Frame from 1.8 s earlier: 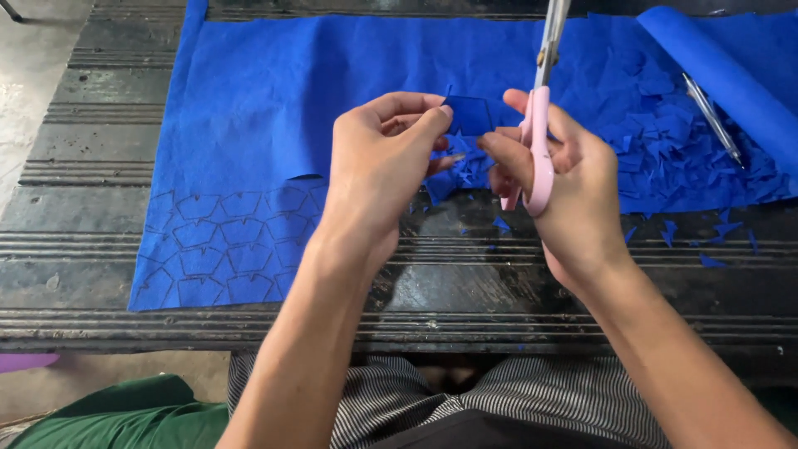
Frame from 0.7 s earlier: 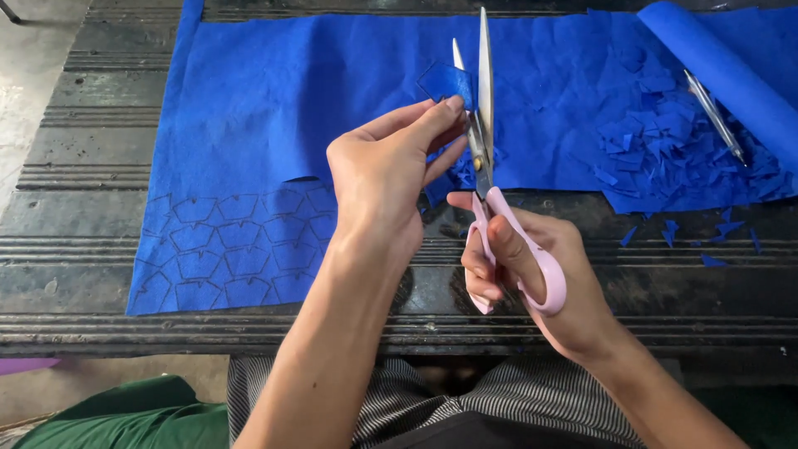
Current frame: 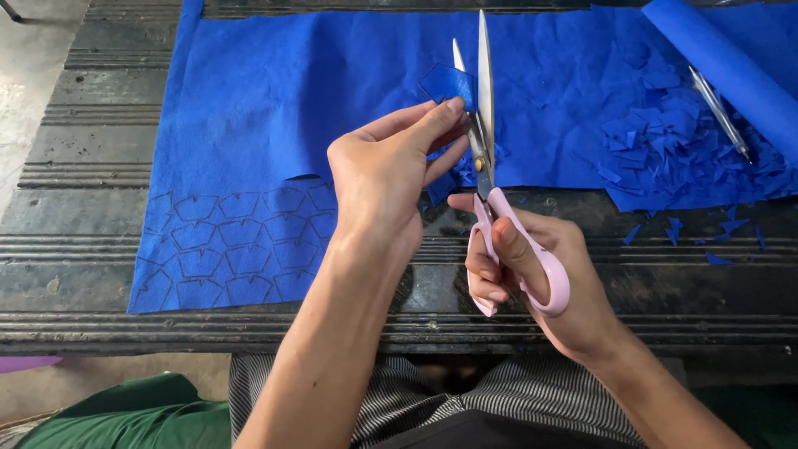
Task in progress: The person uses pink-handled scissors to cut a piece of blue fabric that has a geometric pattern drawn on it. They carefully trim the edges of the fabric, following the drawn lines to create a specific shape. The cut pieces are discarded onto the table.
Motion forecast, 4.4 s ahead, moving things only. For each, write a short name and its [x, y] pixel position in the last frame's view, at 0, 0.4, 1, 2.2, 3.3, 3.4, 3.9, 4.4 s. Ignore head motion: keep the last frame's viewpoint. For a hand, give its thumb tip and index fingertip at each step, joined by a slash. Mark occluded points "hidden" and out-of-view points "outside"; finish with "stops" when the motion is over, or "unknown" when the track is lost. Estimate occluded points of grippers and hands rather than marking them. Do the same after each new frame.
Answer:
small blue fabric piece: [448, 86] [452, 91] [455, 85] [444, 105] hidden hidden hidden hidden
small blue fabric piece: hidden hidden hidden hidden hidden hidden [435, 150] [430, 83]
left hand: [461, 100]/[452, 109] [467, 106]/[452, 112] [471, 104]/[455, 110] [459, 118]/[451, 125] [446, 177]/[405, 156] [443, 182]/[407, 158] [434, 161]/[429, 154] [436, 92]/[414, 90]
right hand: [500, 222]/[449, 201] [503, 219]/[451, 209] [500, 219]/[456, 218] [483, 220]/[452, 233] [484, 212]/[468, 221] [482, 215]/[466, 222] [479, 219]/[464, 224] [482, 235]/[451, 219]

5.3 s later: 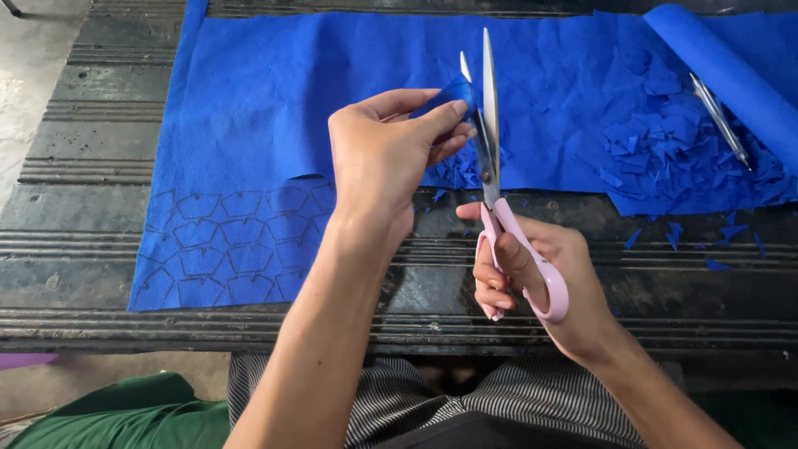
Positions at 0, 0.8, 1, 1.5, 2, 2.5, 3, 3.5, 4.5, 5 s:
left hand: [467, 103]/[448, 96] [480, 112]/[459, 105] [478, 113]/[458, 106] [474, 116]/[460, 109] [463, 116]/[431, 102] [457, 110]/[442, 110] [470, 114]/[452, 115] [468, 113]/[452, 115] [468, 105]/[467, 116] [466, 108]/[463, 118]
right hand: [497, 233]/[453, 217] [509, 227]/[465, 223] [509, 231]/[466, 225] [500, 231]/[468, 230] [506, 223]/[473, 215] [498, 238]/[455, 221] [502, 236]/[456, 221] [503, 235]/[455, 222] [503, 240]/[461, 233] [498, 243]/[466, 238]

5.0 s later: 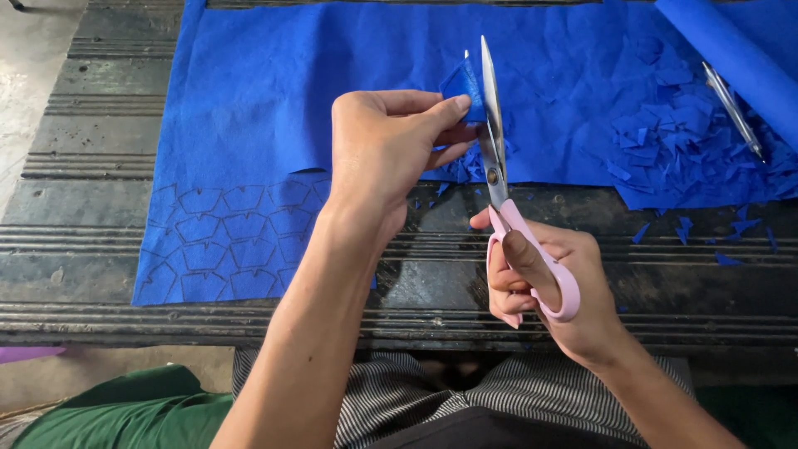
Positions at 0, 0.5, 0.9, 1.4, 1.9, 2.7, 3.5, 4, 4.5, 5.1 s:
small blue fabric piece: [463, 90] [462, 90] [459, 95] [465, 108] [465, 109] [467, 108] [465, 110] [459, 114] [449, 114] [459, 97]
left hand: [471, 98]/[467, 108] [468, 100]/[467, 110] [466, 95]/[463, 104] [471, 107]/[472, 120] [472, 107]/[473, 123] [475, 108]/[476, 123] [471, 107]/[475, 126] [465, 109]/[471, 129] [451, 110]/[455, 119] [453, 105]/[456, 98]
right hand: [503, 236]/[471, 231] [496, 244]/[471, 236] [527, 227]/[470, 218] [508, 233]/[461, 221] [501, 235]/[458, 226] [505, 238]/[466, 229] [500, 243]/[470, 237] [494, 245]/[469, 240] [506, 234]/[482, 218] [495, 245]/[452, 228]

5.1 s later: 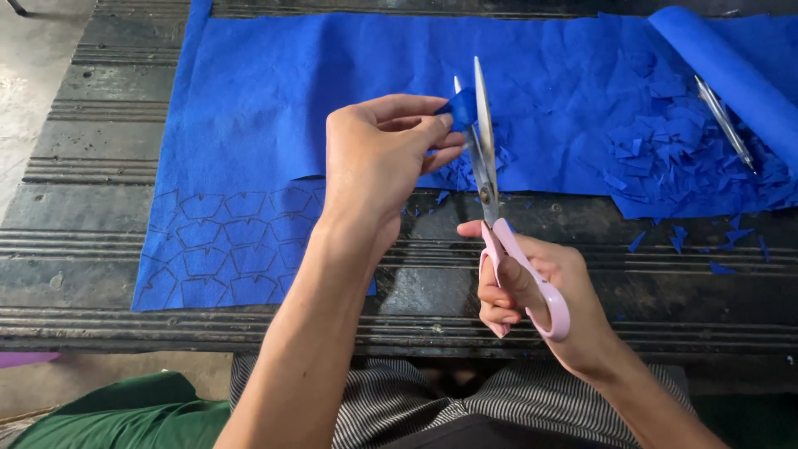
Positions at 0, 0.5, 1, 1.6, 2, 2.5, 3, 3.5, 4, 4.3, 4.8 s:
left hand: [453, 116]/[455, 109] [468, 118]/[463, 117] [474, 120]/[466, 119] [472, 120]/[466, 121] [470, 120]/[465, 119] [472, 130]/[456, 121] [446, 99]/[450, 93] [465, 108]/[463, 108] [468, 114]/[466, 112] stops
right hand: [494, 254]/[451, 236] [498, 252]/[453, 233] [501, 248]/[458, 232] [505, 252]/[468, 245] [502, 253]/[468, 246] [492, 249]/[462, 238] [500, 249]/[451, 237] [509, 243]/[454, 229] stops

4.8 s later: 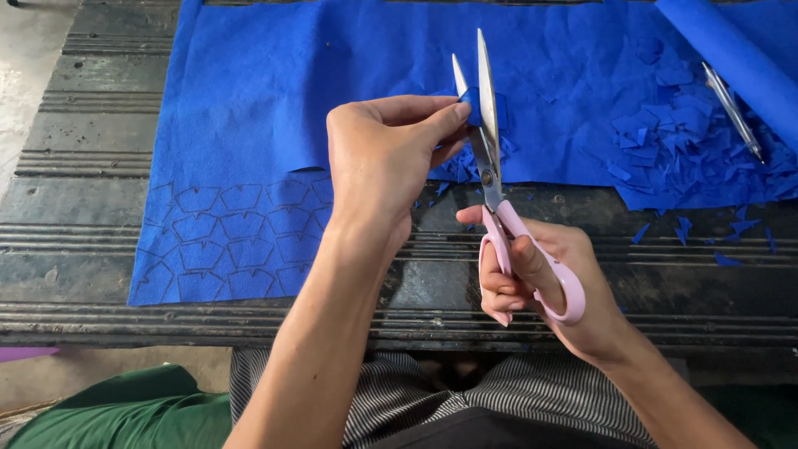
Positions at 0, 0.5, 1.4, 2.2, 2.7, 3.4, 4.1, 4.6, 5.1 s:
pink-handled scissors: [491, 188] [492, 188] [492, 187] [555, 62] [543, 67] [565, 67] [571, 62] [500, 175] [489, 184]
small blue fabric piece: [470, 105] [471, 105] [465, 97] [482, 106] [484, 111] [464, 95] [469, 117] [432, 98] [444, 114]
left hand: [472, 104]/[469, 103] [470, 107]/[468, 103] [459, 99]/[460, 100] [474, 118]/[466, 119] [474, 105]/[479, 125] [457, 90]/[466, 111] [493, 117]/[486, 135] [453, 105]/[417, 97] [461, 120]/[440, 125]
right hand: [515, 237]/[454, 223] [515, 235]/[458, 225] [512, 236]/[455, 224] [492, 122]/[515, 74] [488, 128]/[498, 83] [498, 133]/[518, 82] [508, 121]/[523, 79] [474, 240]/[472, 213] [471, 235]/[460, 224]

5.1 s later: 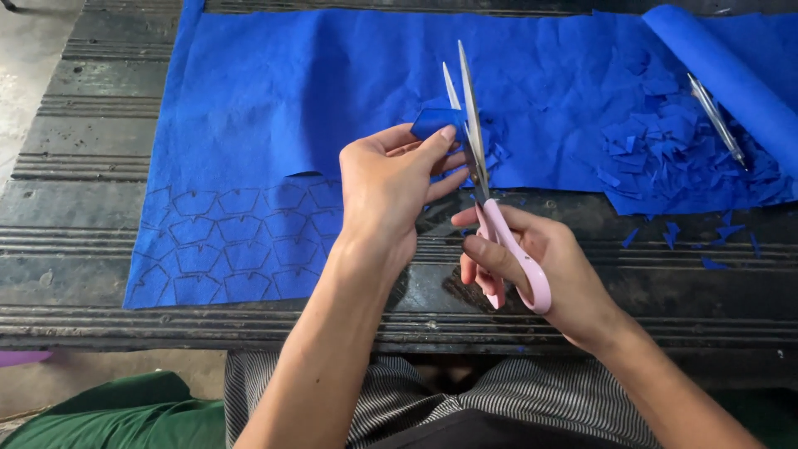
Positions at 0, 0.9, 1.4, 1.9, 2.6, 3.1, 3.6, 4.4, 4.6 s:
pink-handled scissors: [481, 190] [482, 208] [485, 205] [486, 203] [489, 203] [488, 205] [486, 208] [517, 195] [515, 196]
small blue fabric piece: [438, 122] [435, 119] [449, 125] [449, 126] [449, 118] [449, 118] [446, 119] [410, 124] [408, 128]
left hand: [454, 128]/[434, 133] [451, 122]/[448, 126] [467, 131]/[454, 148] [468, 131]/[460, 149] [468, 126]/[460, 146] [467, 127]/[463, 143] [457, 125]/[457, 139] [416, 127]/[411, 118] [363, 152]/[385, 141]
right hand: [464, 240]/[453, 229] [491, 252]/[447, 239] [496, 245]/[452, 235] [503, 245]/[457, 243] [497, 241]/[464, 245] [490, 243]/[464, 246] [487, 250]/[464, 247] [504, 232]/[485, 226] [502, 232]/[485, 228]

